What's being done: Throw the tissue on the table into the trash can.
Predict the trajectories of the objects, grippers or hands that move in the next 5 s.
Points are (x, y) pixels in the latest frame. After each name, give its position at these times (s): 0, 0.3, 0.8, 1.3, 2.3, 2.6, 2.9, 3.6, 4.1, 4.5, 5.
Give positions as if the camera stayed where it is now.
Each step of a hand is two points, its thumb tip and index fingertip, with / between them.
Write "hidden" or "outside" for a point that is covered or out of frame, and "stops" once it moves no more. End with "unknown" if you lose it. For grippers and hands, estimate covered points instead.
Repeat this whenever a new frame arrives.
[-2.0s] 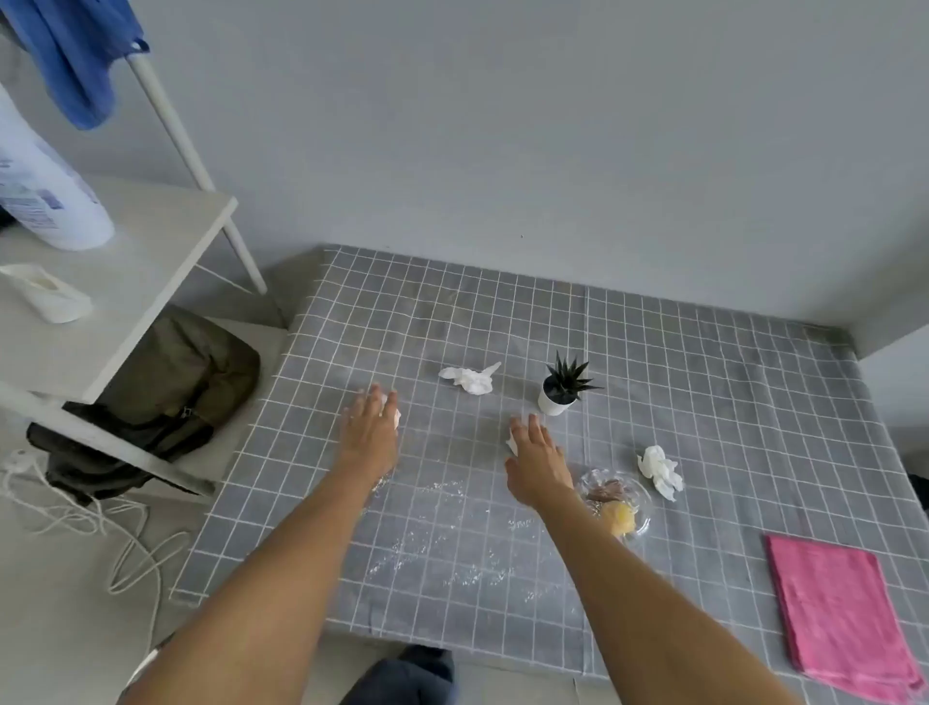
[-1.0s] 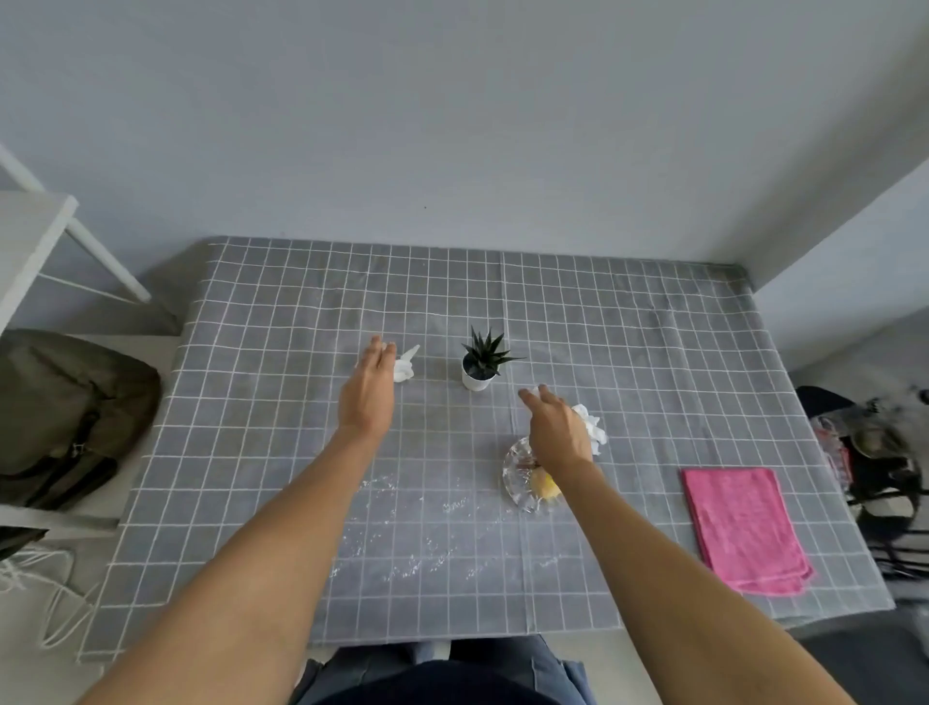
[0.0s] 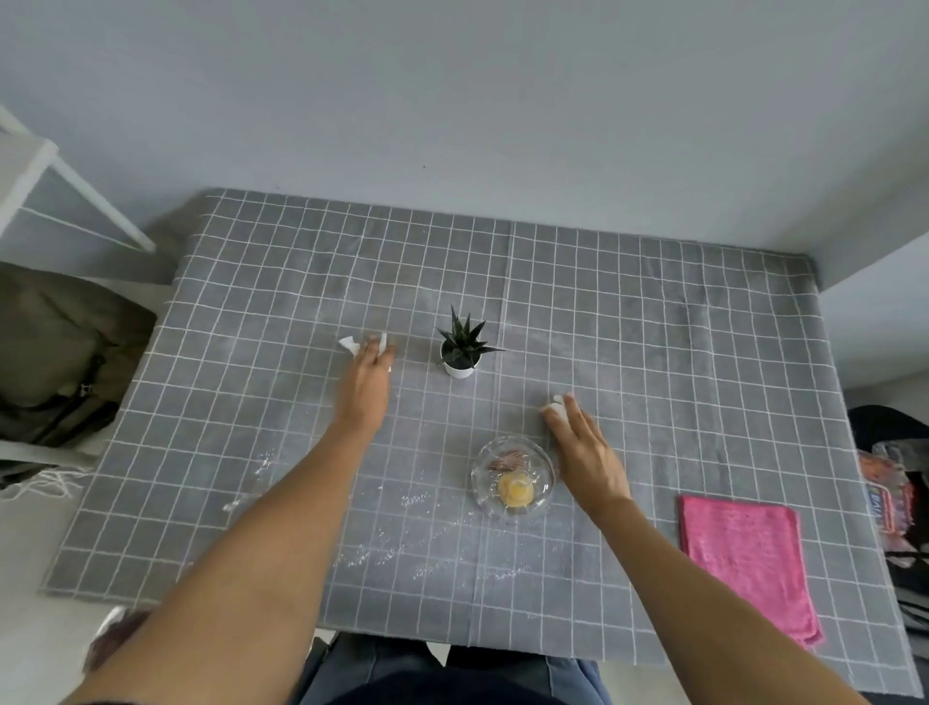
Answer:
crumpled white tissue: (361, 346) (351, 362) (287, 385) (86, 566) outside outside outside (197, 631) (197, 631) (197, 631) hidden
crumpled white tissue: (557, 408) (562, 395) (487, 409) (152, 588) outside (36, 700) outside hidden hidden hidden hidden
left hand: (370, 375)/(387, 340) (365, 392)/(373, 350) (269, 448)/(268, 397) outside outside outside outside outside outside outside outside
right hand: (559, 441)/(549, 412) (577, 426)/(553, 396) (497, 448)/(471, 407) (190, 621)/(133, 589) outside outside outside/(20, 695) (90, 664)/(49, 639) outside outside (106, 630)/(103, 558)

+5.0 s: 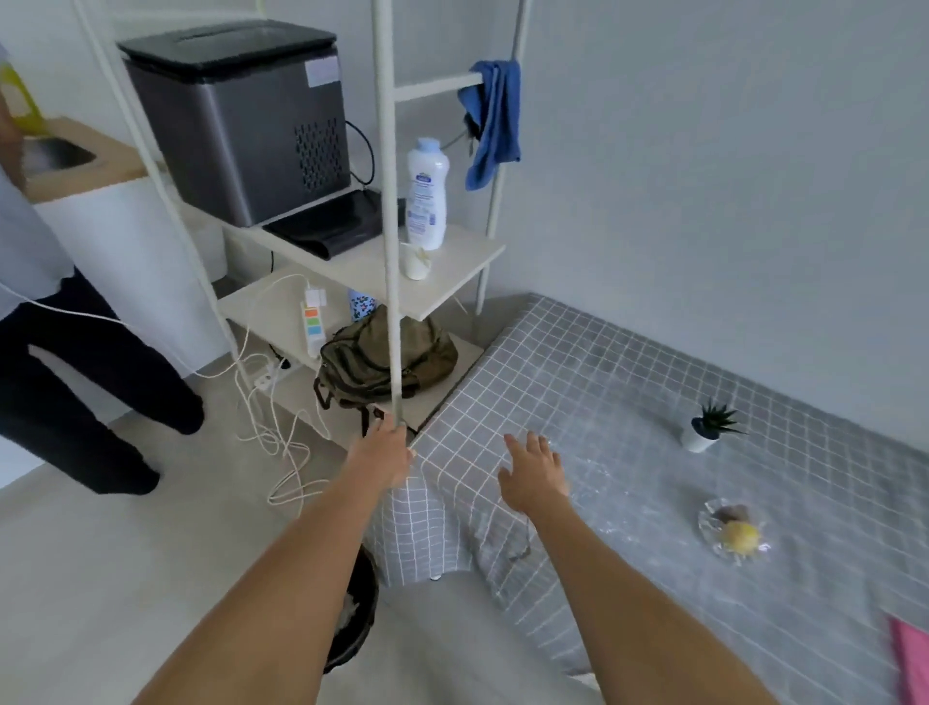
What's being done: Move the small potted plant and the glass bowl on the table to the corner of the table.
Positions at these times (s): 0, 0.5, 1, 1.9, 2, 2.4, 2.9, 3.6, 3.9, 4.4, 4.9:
small potted plant: (705, 429) (705, 429) (705, 429) (705, 429) (705, 429) (710, 430) (688, 418) (564, 379) (536, 359) (528, 339) (529, 340)
glass bowl with food: (733, 529) (733, 529) (733, 529) (733, 529) (733, 529) (724, 518) (722, 516) (648, 407) (606, 368) (571, 337) (560, 329)
left hand: (413, 446)/(401, 416) (604, 482)/(590, 445) (669, 511)/(655, 475) (711, 450)/(684, 405) (714, 454)/(685, 409) (719, 447)/(702, 414) (680, 432)/(675, 393) (563, 393)/(542, 357) (538, 372)/(516, 340) (534, 352)/(514, 325) (539, 349)/(529, 336)
right hand: (504, 462)/(511, 426) (701, 525)/(712, 491) (758, 551)/(787, 515) (692, 528)/(744, 490) (692, 526)/(746, 489) (693, 525)/(744, 490) (699, 531)/(738, 497) (628, 429)/(653, 386) (588, 388)/(612, 349) (555, 352)/(576, 321) (545, 344)/(568, 314)

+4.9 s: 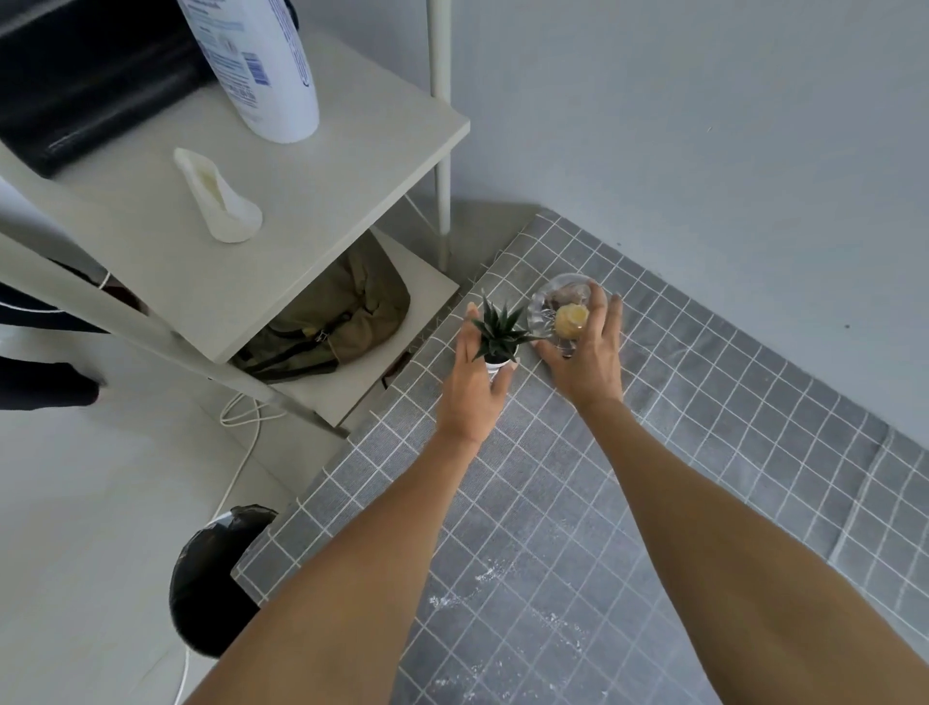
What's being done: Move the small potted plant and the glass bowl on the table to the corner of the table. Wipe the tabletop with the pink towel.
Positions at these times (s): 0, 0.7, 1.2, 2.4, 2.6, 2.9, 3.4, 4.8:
left hand: (512, 361)/(501, 328) (515, 390)/(465, 326) (570, 523)/(540, 452) outside outside outside outside outside
right hand: (532, 339)/(587, 282) (579, 362)/(630, 308) (687, 571)/(729, 522) outside outside outside outside outside

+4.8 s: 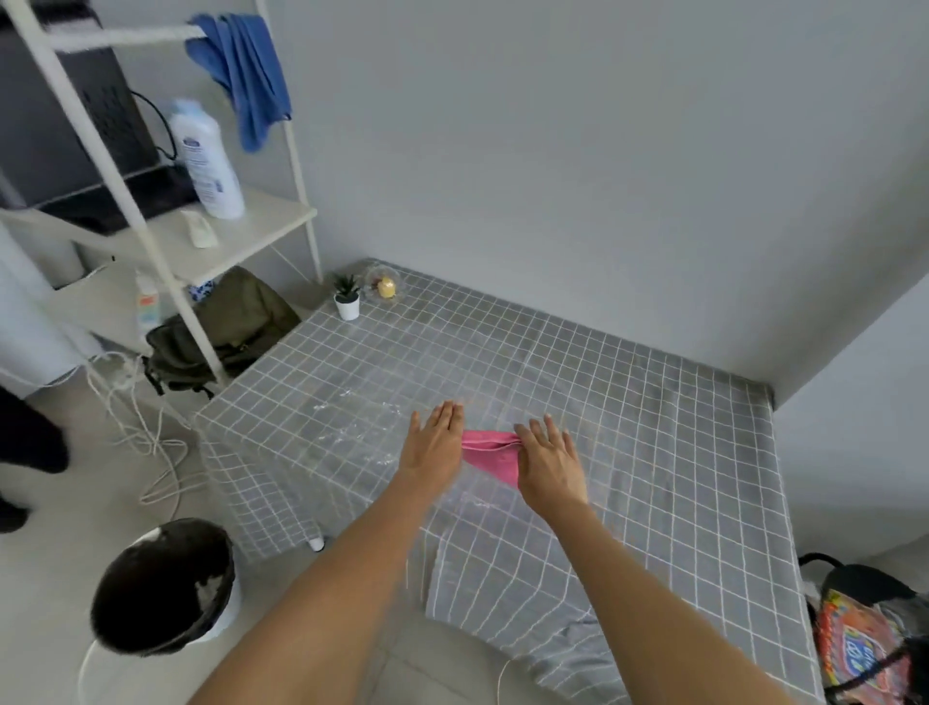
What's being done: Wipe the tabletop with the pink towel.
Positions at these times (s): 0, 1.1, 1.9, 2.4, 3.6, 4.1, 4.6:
pink towel: (492, 452) (341, 359) (338, 361) (333, 366) (317, 383) (352, 399) (323, 399)
left hand: (452, 440)/(456, 394) (314, 349)/(324, 314) (298, 383)/(317, 356) (292, 359)/(299, 336) (287, 360)/(299, 341) (279, 371)/(292, 353) (267, 379)/(281, 360)
right hand: (527, 442)/(520, 414) (372, 349)/(370, 336) (345, 393)/(355, 375) (317, 356)/(344, 343) (303, 378)/(324, 358) (339, 390)/(362, 372) (312, 395)/(333, 373)

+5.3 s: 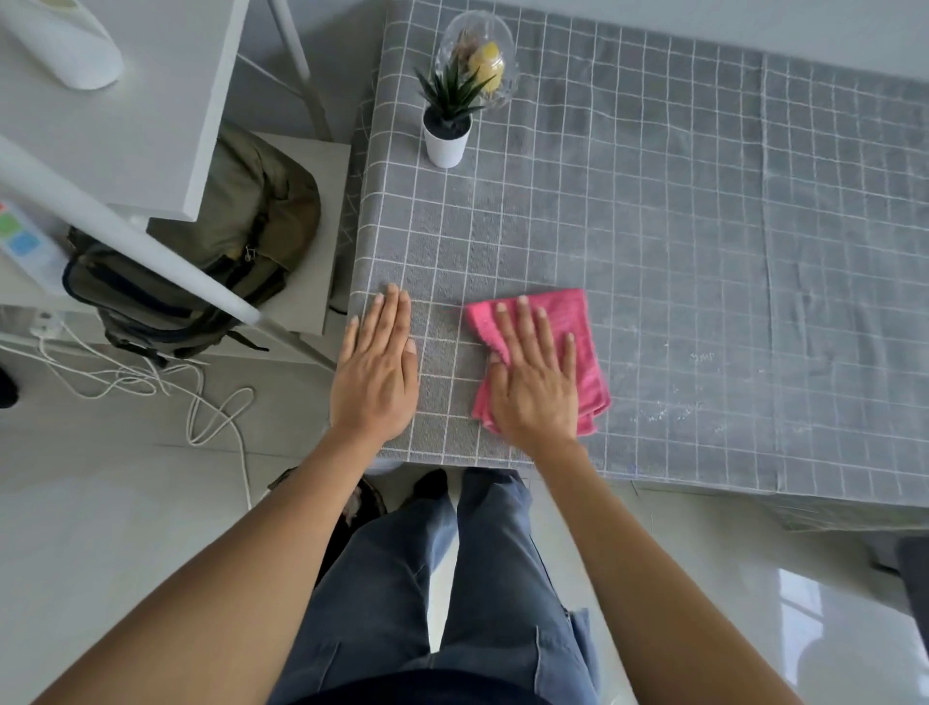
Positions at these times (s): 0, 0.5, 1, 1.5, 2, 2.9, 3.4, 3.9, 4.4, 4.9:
pink towel: (537, 362) (485, 381) (558, 388) (585, 388) (538, 386) (604, 375) (506, 375) (628, 387) (633, 384) (636, 382)
left hand: (407, 341)/(398, 294) (409, 344)/(397, 295) (405, 341)/(394, 292) (405, 341)/(395, 292) (406, 342)/(394, 294) (407, 342)/(394, 292) (407, 343)/(397, 295) (406, 341)/(398, 293) (553, 359)/(542, 313) (563, 363)/(546, 314)
right hand: (502, 353)/(508, 304) (439, 375)/(449, 323) (512, 362)/(538, 317) (548, 369)/(567, 322) (502, 372)/(512, 324) (568, 358)/(583, 313) (464, 373)/(464, 326) (593, 371)/(597, 324) (598, 375)/(601, 327) (603, 381)/(600, 334)

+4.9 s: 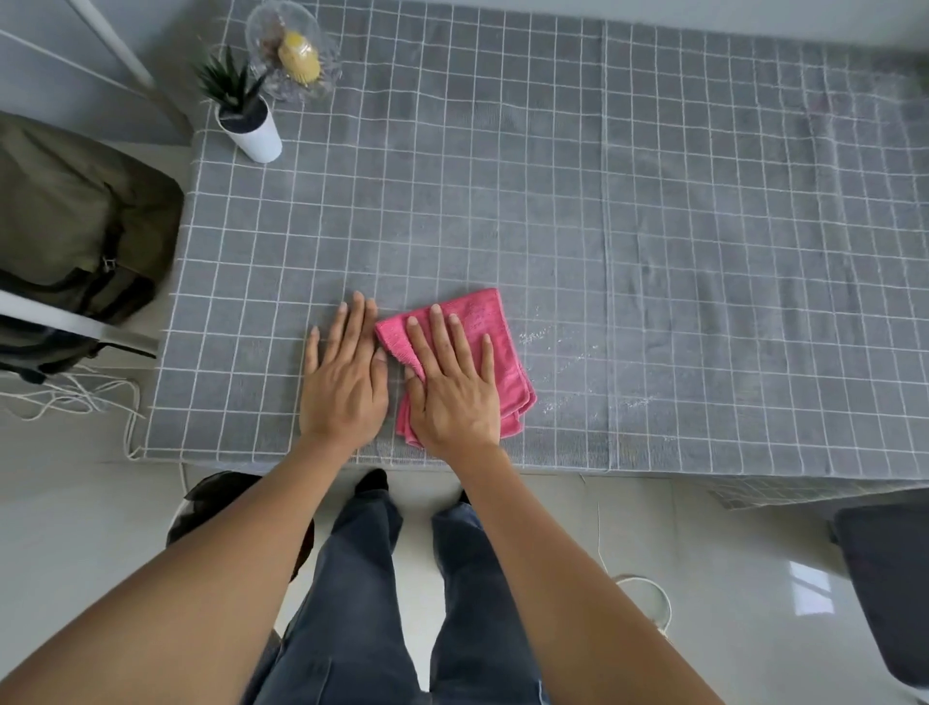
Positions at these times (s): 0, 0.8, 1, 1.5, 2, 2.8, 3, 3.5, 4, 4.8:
pink towel: (456, 366) (464, 372) (494, 367) (571, 374) (561, 364) (543, 330) (572, 323) (535, 317) (459, 376) (458, 392)
left hand: (376, 351)/(365, 303) (372, 349)/(363, 301) (373, 350)/(365, 302) (372, 349)/(362, 302) (373, 349)/(363, 301) (371, 348)/(361, 301) (369, 348)/(359, 300) (369, 349)/(360, 299) (372, 350)/(361, 303) (315, 380)/(308, 332)
right hand: (415, 367)/(419, 319) (423, 363)/(437, 312) (457, 365)/(458, 317) (536, 345)/(570, 309) (527, 352)/(534, 306) (510, 308)/(526, 267) (534, 299)/(555, 262) (499, 297)/(516, 255) (417, 359)/(433, 312) (414, 373)/(435, 327)

